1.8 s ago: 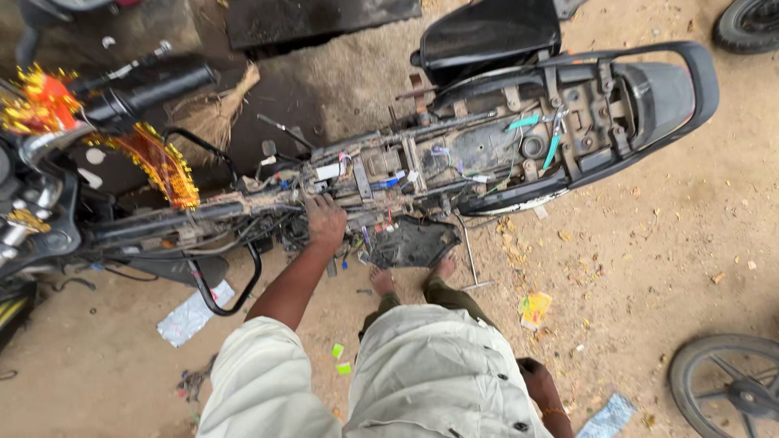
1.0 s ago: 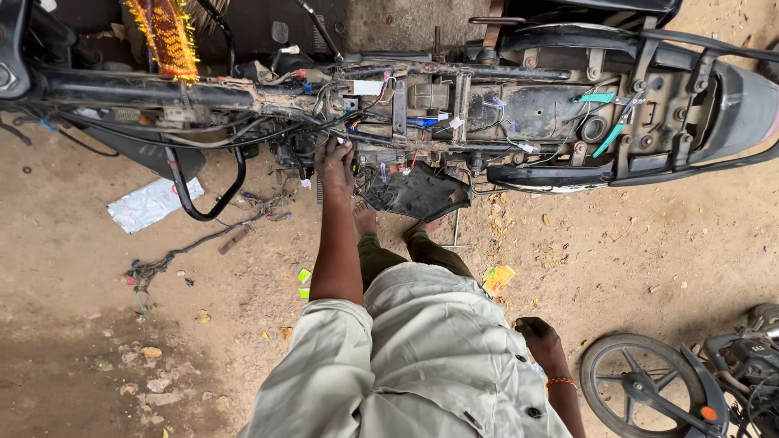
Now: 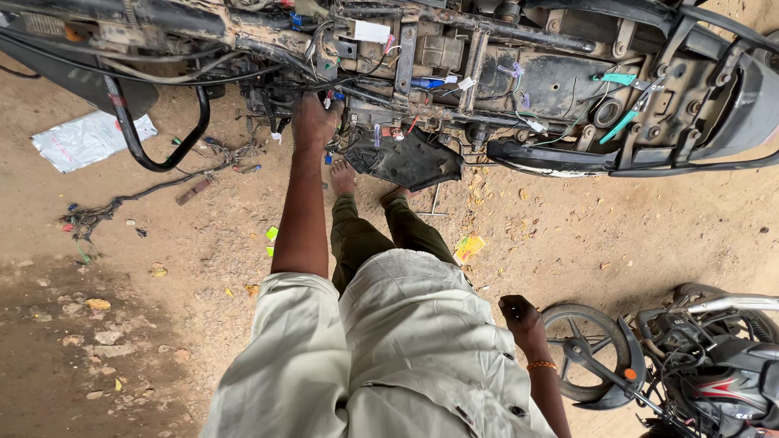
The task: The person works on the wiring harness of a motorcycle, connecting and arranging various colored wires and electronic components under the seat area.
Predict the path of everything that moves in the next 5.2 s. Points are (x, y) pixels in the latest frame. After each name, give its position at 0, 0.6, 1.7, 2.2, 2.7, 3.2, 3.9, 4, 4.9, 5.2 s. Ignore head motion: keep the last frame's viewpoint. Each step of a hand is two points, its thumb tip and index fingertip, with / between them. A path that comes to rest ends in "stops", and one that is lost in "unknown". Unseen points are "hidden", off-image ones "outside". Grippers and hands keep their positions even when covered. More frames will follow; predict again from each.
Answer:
black wiring harness with colored connectors: (331, 85) (332, 93) (337, 102) (340, 100) (343, 97) (335, 98) (333, 98) (333, 99) (397, 85) (402, 87)
left hand: (338, 104)/(325, 104) (329, 104)/(328, 101) (332, 108)/(321, 99) (331, 112)/(331, 104) (337, 109)/(331, 107) (322, 107)/(319, 101) (326, 116)/(316, 111) (325, 116)/(314, 111) (496, 116)/(489, 111) (522, 127)/(506, 121)
right hand: (500, 301)/(503, 301) (352, 98)/(345, 73) (342, 75)/(344, 87) (378, 54)/(378, 72) (366, 89)/(362, 68) (362, 84)/(353, 65) (357, 110)/(356, 75) (367, 131)/(366, 90) (566, 262)/(574, 252) (613, 275)/(617, 270)

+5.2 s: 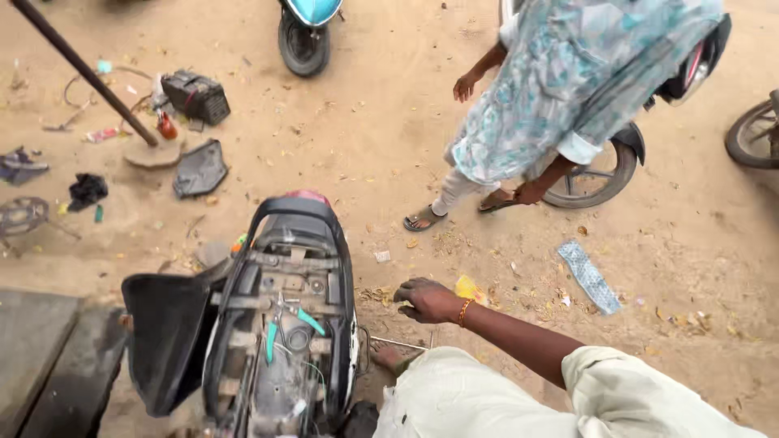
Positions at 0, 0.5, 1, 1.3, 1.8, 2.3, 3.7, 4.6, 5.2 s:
teal-handled wire stripper: (285, 319) (285, 319) (285, 319) (285, 319) (285, 319) (285, 319) (285, 319) (320, 253) outside
left hand: (273, 337)/(265, 349) (290, 309)/(280, 313) (272, 382)/(262, 377) (271, 375)/(262, 382) (275, 380)/(259, 386) (306, 377)/(285, 382) (326, 405)/(296, 402) (291, 398)/(286, 399) (315, 419)/(280, 413)

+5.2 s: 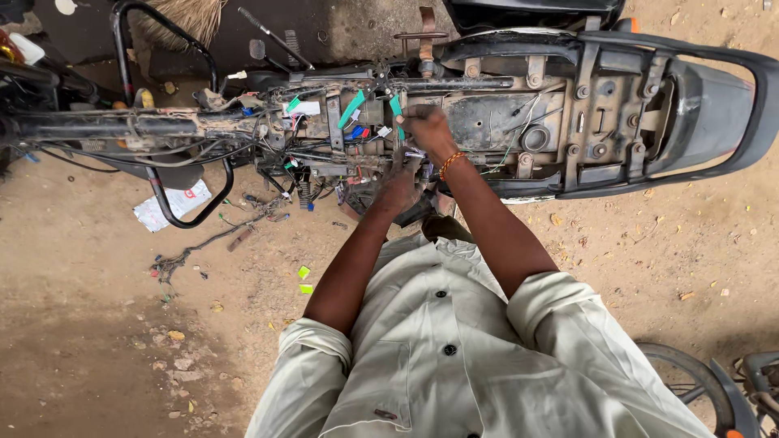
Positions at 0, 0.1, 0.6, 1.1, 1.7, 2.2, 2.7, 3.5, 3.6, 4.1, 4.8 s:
teal-handled wire stripper: (377, 95) (377, 92) (425, 77) (722, 121) (696, 126) (693, 135) (690, 120) stops
black wiring harness with colored connectors: (335, 158) (337, 157) (346, 153) (349, 154) (356, 155) (356, 152) (354, 155) (347, 158) (346, 160) (320, 152) (331, 161)
left hand: (422, 185)/(417, 151) (422, 185)/(419, 153) (425, 187)/(429, 156) (431, 185)/(430, 152) (435, 185)/(433, 149) (433, 185)/(433, 147) (434, 187)/(434, 150) (431, 188)/(428, 155) (428, 188)/(426, 159) (345, 141)/(346, 131) (343, 157)/(349, 141)
right hand: (400, 120)/(403, 118) (397, 112)/(400, 112) (448, 112)/(446, 110) (759, 153)/(754, 146) (740, 135)/(742, 129) (724, 139)/(730, 128) (554, 151)/(590, 124) (450, 174)/(452, 143) (433, 172)/(431, 145) (421, 158)/(418, 146) (387, 165)/(374, 145)

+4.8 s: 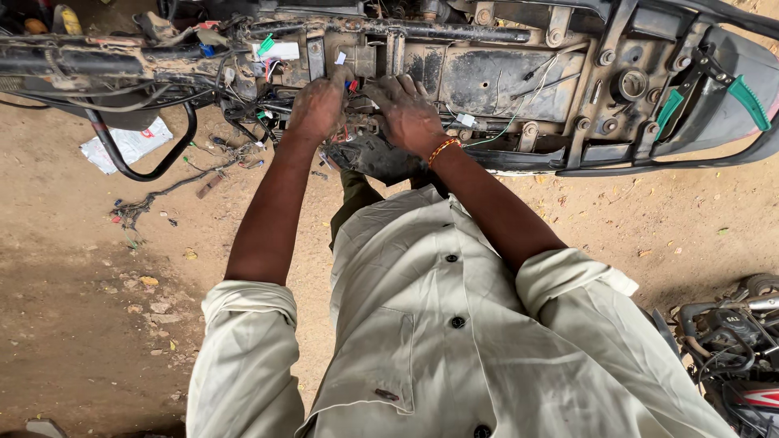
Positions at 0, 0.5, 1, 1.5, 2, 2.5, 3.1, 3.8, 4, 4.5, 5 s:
black wiring harness with colored connectors: (319, 103) (324, 114) (330, 106) (347, 112) (354, 102) (360, 109) (356, 112) (364, 116) (357, 106) (354, 104) (337, 103)
white electronic module box: (282, 51) (282, 51) (282, 51) (282, 51) (282, 51) (282, 51) (282, 51) (282, 51) (282, 51) (282, 51) (324, 46)
left hand: (332, 99)/(339, 80) (310, 125)/(311, 125) (343, 93)/(341, 91) (348, 95)/(345, 101) (353, 94)/(351, 90) (363, 109)/(364, 99) (363, 125)/(368, 105) (376, 132)/(381, 109) (345, 106)/(339, 72) (321, 104)/(322, 84) (325, 113)/(311, 88)
right hand: (386, 112)/(372, 87) (390, 106)/(379, 82) (387, 122)/(379, 97) (385, 139)/(384, 116) (377, 112)/(379, 103) (383, 111)/(386, 100) (391, 119)/(383, 95) (389, 101)/(392, 97) (396, 111)/(391, 89) (377, 117)/(384, 87) (359, 122)/(362, 88)

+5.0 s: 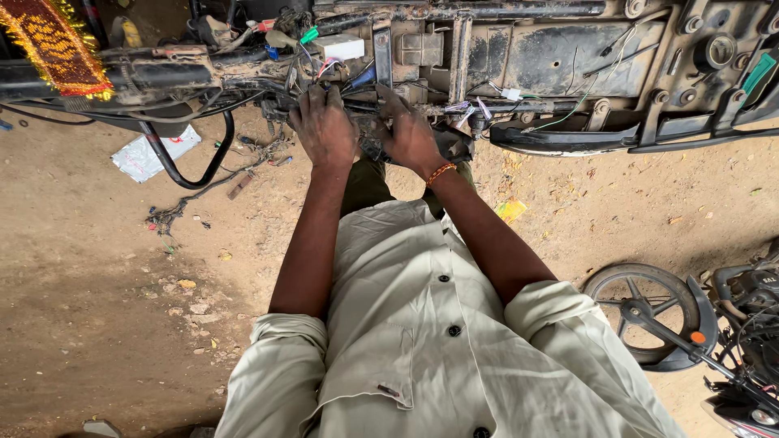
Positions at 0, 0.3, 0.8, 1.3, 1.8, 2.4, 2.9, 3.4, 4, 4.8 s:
black wiring harness with colored connectors: (359, 103) (356, 104) (357, 101) (365, 107) (374, 115) (369, 110) (373, 84) (366, 87) (358, 89) (361, 83)
white electronic module box: (343, 49) (342, 53) (354, 47) (348, 40) (348, 46) (351, 41) (360, 44) (352, 37) stops
left hand: (347, 115)/(332, 91) (342, 107)/(339, 101) (347, 107)/(350, 88) (363, 83)/(363, 76) (364, 85)/(363, 73) (363, 86)/(367, 82) (357, 80)/(361, 67) (271, 38)/(269, 21) (268, 36)/(272, 13) (263, 27)/(263, 7)
right hand: (382, 121)/(383, 86) (366, 133)/(370, 81) (359, 96)/(364, 100) (379, 149)/(368, 114) (384, 157)/(372, 119) (397, 138)/(378, 117) (386, 79)/(386, 74) (384, 72)/(387, 61) (385, 78)/(387, 67) (381, 77)/(381, 62)

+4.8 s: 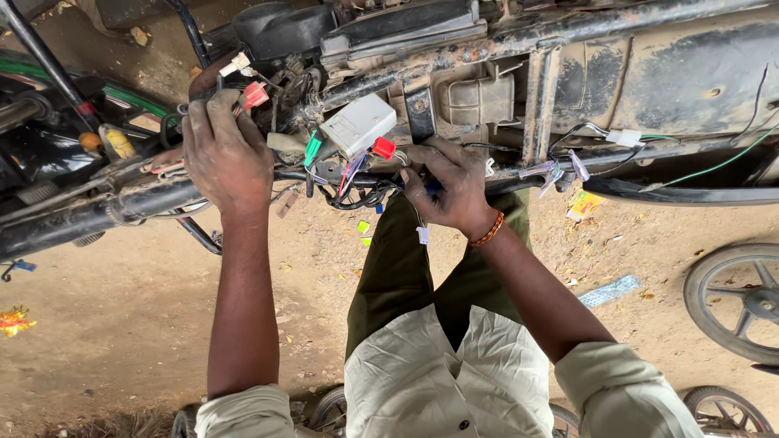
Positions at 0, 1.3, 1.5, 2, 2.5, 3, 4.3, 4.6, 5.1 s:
white electronic module box: (359, 124) (359, 124) (359, 124) (359, 124) (359, 124) (359, 124) (359, 124) (359, 124) (300, 151)
left hand: (241, 115)/(232, 96) (238, 113)/(227, 98) (234, 114)/(228, 102) (268, 120)/(243, 97) (256, 120)/(242, 106) (254, 121)/(243, 108) (265, 101)/(243, 89) (338, 155)/(287, 99) (321, 181)/(270, 117)
right hand: (408, 171)/(407, 151) (403, 164)/(417, 159) (405, 163)/(413, 154) (406, 159)/(414, 150) (405, 160)/(414, 151) (406, 160)/(413, 152) (389, 146)/(400, 104) (392, 142)/(396, 131) (408, 146)/(417, 116)

